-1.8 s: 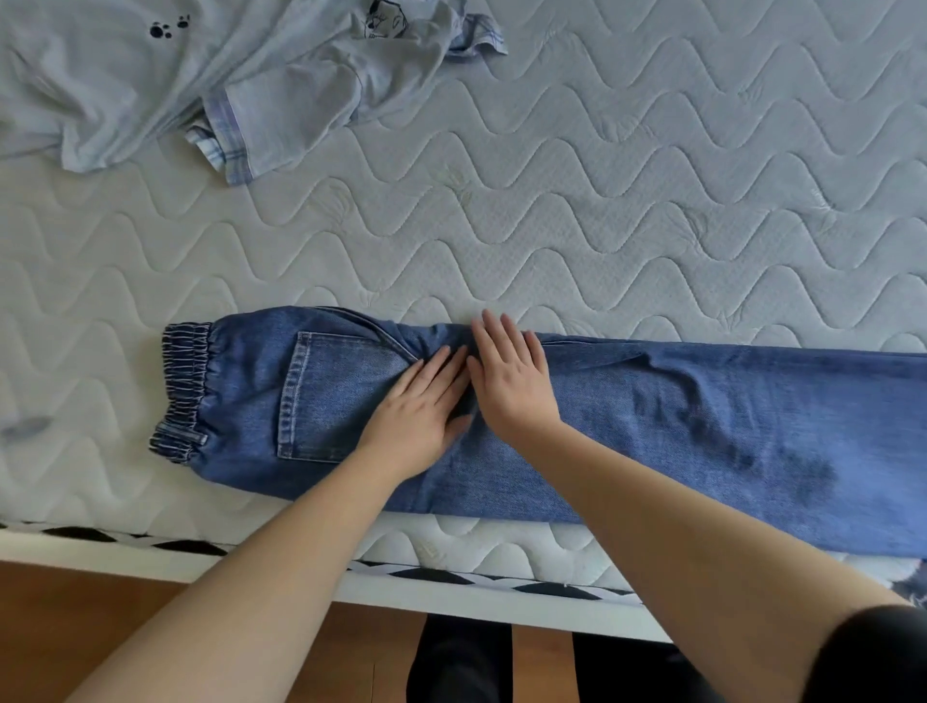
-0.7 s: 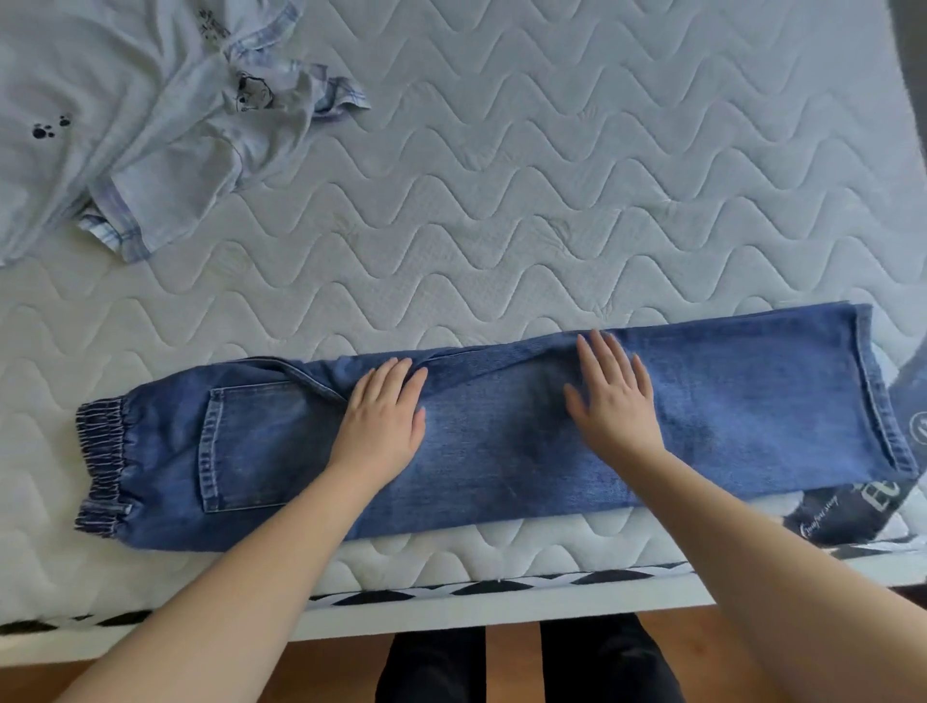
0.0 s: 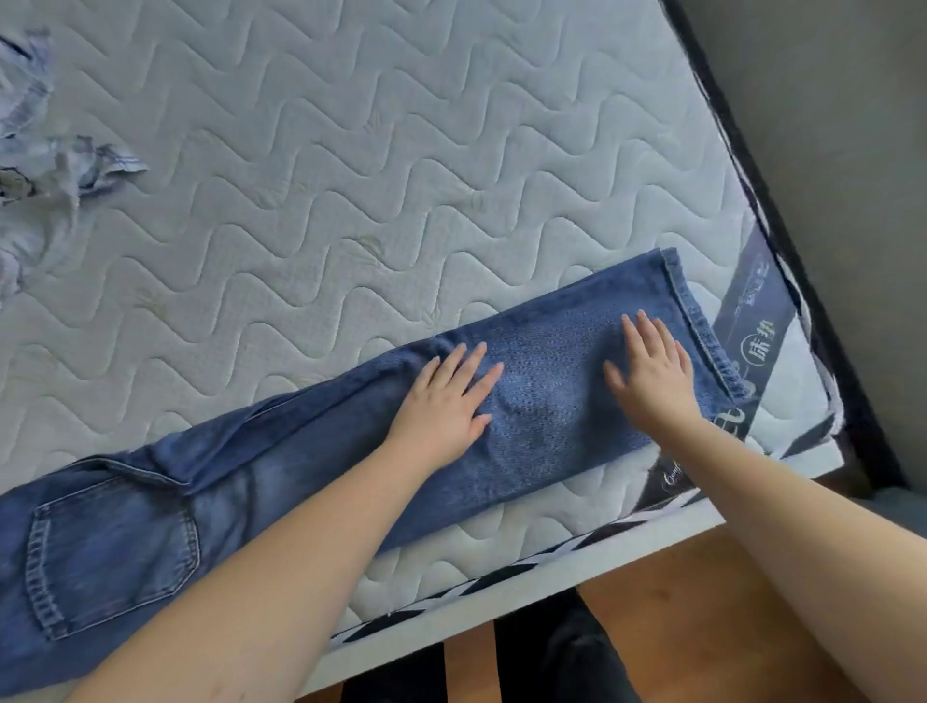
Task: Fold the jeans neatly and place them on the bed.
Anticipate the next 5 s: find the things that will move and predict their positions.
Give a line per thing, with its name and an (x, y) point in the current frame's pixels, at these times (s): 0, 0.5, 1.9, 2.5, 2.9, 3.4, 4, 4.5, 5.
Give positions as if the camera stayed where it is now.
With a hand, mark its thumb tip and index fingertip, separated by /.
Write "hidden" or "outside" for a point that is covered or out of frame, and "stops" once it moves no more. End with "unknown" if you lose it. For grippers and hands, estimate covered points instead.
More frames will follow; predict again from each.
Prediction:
blue denim jeans: (348, 457) (375, 436) (294, 485) (295, 491) (295, 488) (292, 479) (276, 480) (254, 492) (241, 491)
left hand: (490, 413)/(498, 356) (507, 433)/(519, 352) (209, 482)/(187, 437) (180, 497)/(191, 471) (216, 499)/(209, 471) (241, 458)/(223, 474) (268, 522)/(240, 523) (249, 530)/(212, 527) (369, 407)/(361, 387)
right hand: (609, 362)/(630, 317) (653, 324)/(690, 309) (278, 453)/(277, 391) (218, 505)/(224, 453) (264, 497)/(245, 455) (340, 510)/(328, 456) (412, 506)/(400, 462) (444, 433)/(469, 438) (441, 437)/(463, 434)

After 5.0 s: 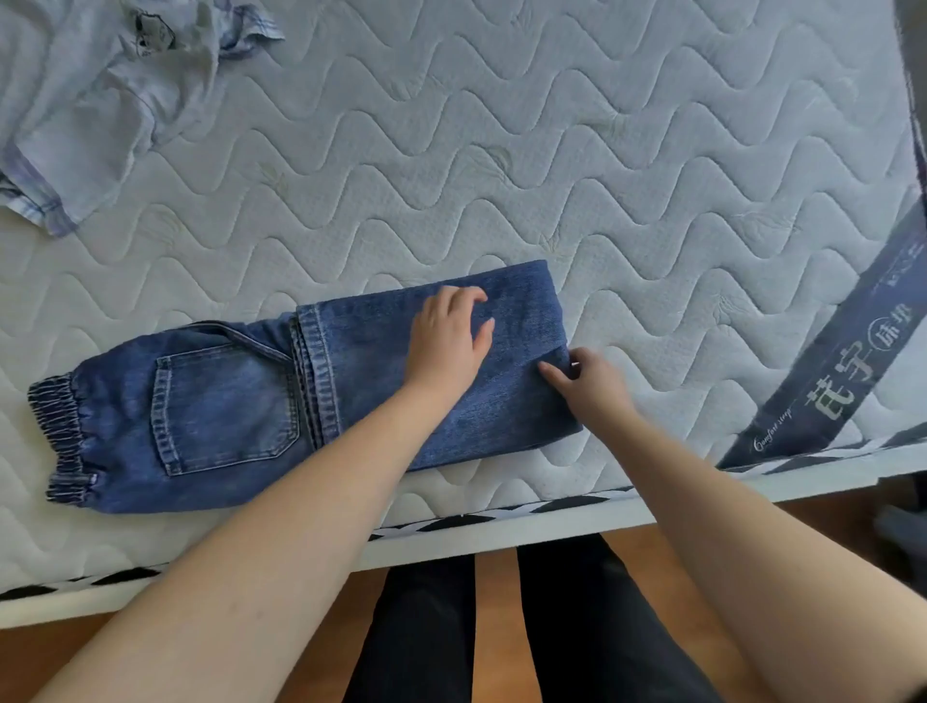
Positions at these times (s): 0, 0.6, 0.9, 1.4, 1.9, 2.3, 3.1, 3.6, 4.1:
blue denim jeans: (326, 384) (365, 379) (379, 386) (378, 383) (369, 385) (335, 392) (338, 396) (309, 398) (311, 397)
left hand: (485, 318)/(476, 299) (540, 271)/(520, 267) (544, 260)/(526, 271) (545, 252)/(531, 255) (551, 287)/(531, 269) (485, 297)/(488, 264) (346, 410)/(324, 402) (132, 412)/(135, 399) (84, 418)/(90, 431)
right hand: (539, 363)/(557, 366) (561, 393)/(567, 413) (577, 412)/(587, 451) (593, 421)/(594, 449) (552, 413)/(573, 425) (554, 390)/(566, 365) (331, 373)/(326, 324) (334, 374)/(320, 329) (354, 372)/(312, 329)

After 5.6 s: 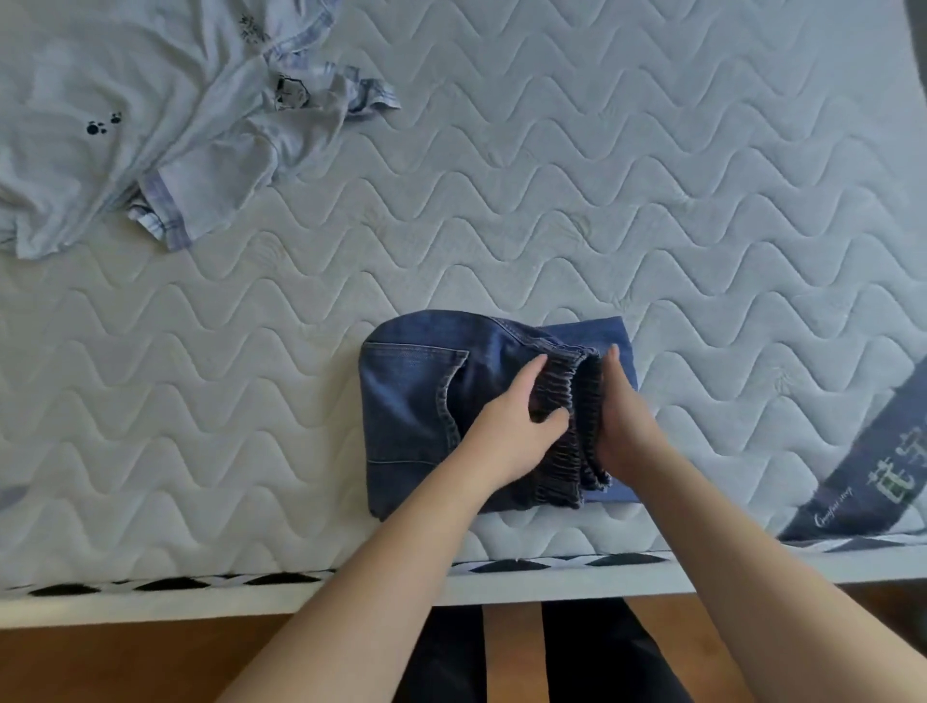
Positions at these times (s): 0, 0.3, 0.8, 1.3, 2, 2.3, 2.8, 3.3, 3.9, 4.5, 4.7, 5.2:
blue denim jeans: (492, 410) (501, 414) (504, 419) (504, 422) (509, 423) (506, 421) (509, 416) (506, 417) (505, 420) (508, 453) (562, 486) outside
left hand: (567, 410)/(548, 350) (461, 357)/(458, 323) (484, 375)/(474, 353) (471, 359)/(440, 360) (465, 361)/(462, 343) (476, 376)/(478, 335) (487, 432)/(475, 384) (459, 430)/(447, 387) (413, 411)/(397, 403) (405, 454)/(379, 419) (418, 493)/(385, 442) outside/(657, 546)
right hand: (602, 346)/(554, 367) (549, 393)/(582, 366) (591, 415)/(589, 398) (591, 384)/(610, 361) (568, 397)/(629, 341) (520, 386)/(530, 341) (545, 414)/(559, 366) (575, 419)/(620, 363) (571, 414)/(619, 378) (603, 444)/(628, 396) (679, 476)/(722, 415) outside

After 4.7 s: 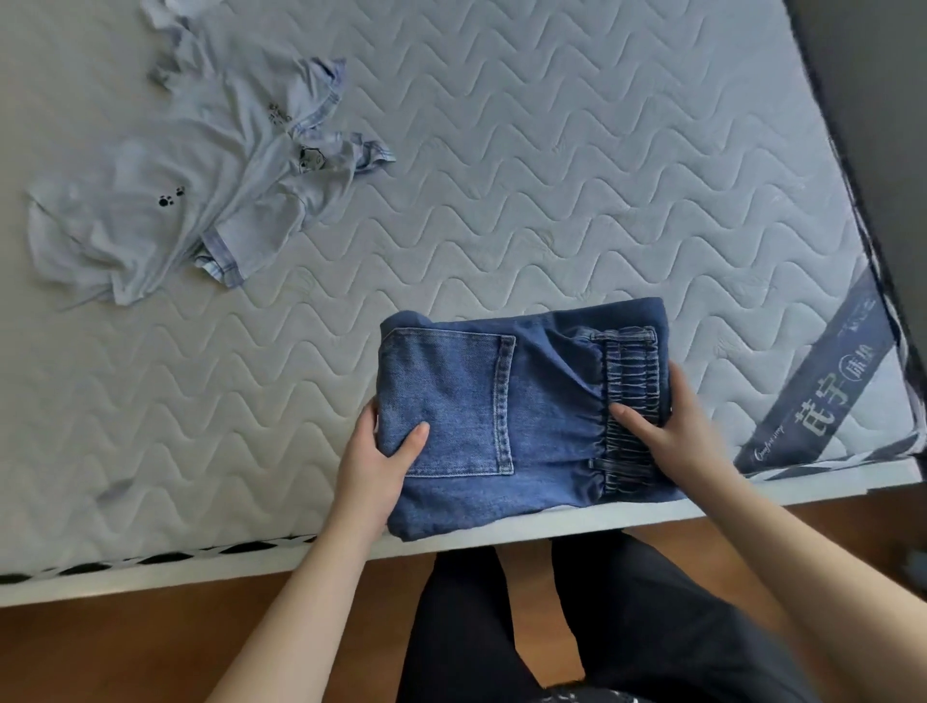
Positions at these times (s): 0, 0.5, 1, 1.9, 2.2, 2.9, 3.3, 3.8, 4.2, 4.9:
blue denim jeans: (524, 417) (740, 476) outside outside outside outside outside outside outside outside
left hand: (426, 424)/(402, 396) (601, 468)/(538, 400) outside/(667, 537) unknown
right hand: (610, 407)/(637, 362) (876, 486)/outside outside unknown

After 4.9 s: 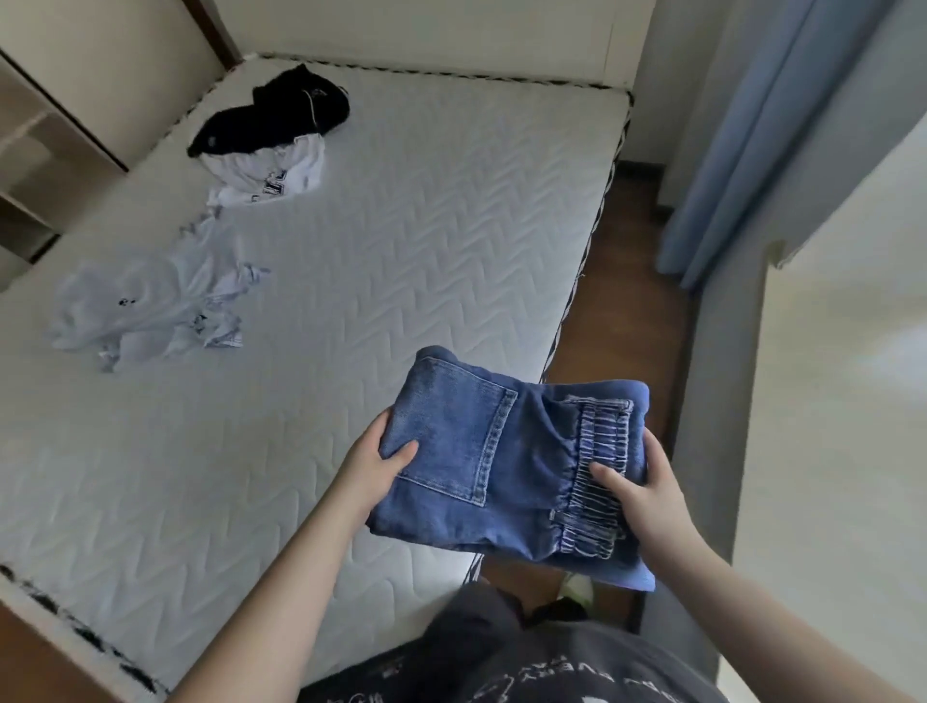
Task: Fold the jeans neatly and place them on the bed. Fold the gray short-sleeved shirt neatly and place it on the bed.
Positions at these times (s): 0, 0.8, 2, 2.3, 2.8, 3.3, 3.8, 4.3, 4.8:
blue denim jeans: (514, 464) (450, 380) (455, 376) stops
left hand: (417, 441)/(410, 406) (390, 354)/(387, 333) (395, 373)/(374, 358) (460, 402)/(445, 385) (482, 430)/(465, 406) (456, 421)/(456, 412) (368, 497)/(366, 480) (407, 517)/(388, 501) (371, 688)/(351, 682)
right hand: (590, 465)/(614, 423) (500, 388)/(516, 376) (508, 368)/(537, 352) (466, 373)/(462, 352) (491, 390)/(497, 363) (486, 398)/(492, 381) (466, 446)/(475, 434) (469, 451)/(457, 429) (422, 549)/(397, 530)

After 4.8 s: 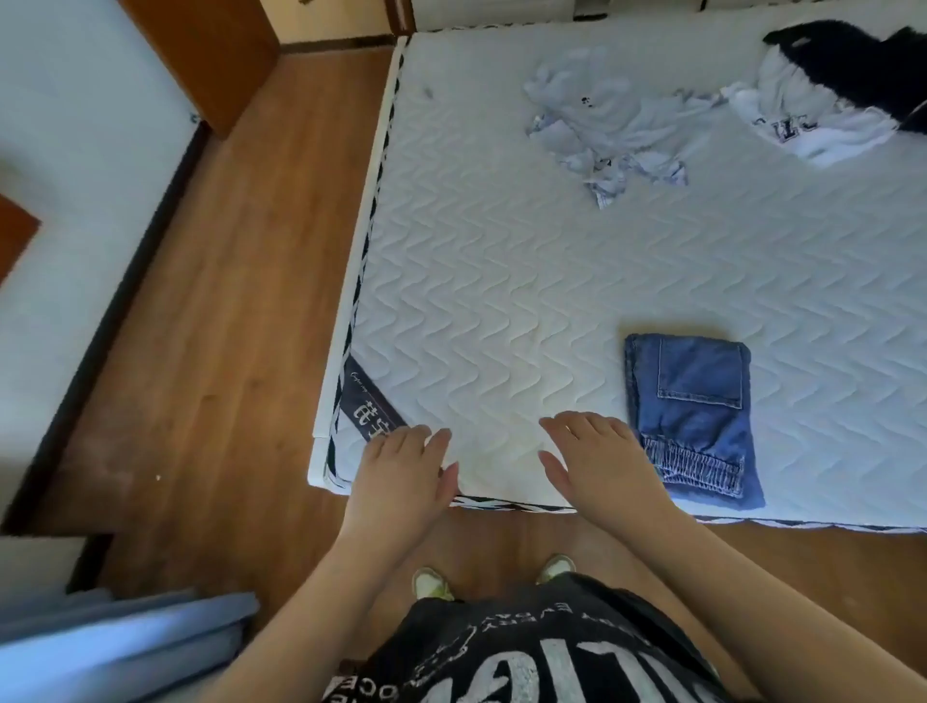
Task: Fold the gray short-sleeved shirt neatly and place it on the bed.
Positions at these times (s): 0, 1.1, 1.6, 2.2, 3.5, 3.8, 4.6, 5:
left hand: (447, 466)/(438, 446) outside outside outside outside (36, 60)/(53, 55) outside outside
right hand: (551, 463)/(554, 432) (92, 506)/(94, 486) outside outside outside/(23, 100) (89, 67)/(102, 55) outside outside

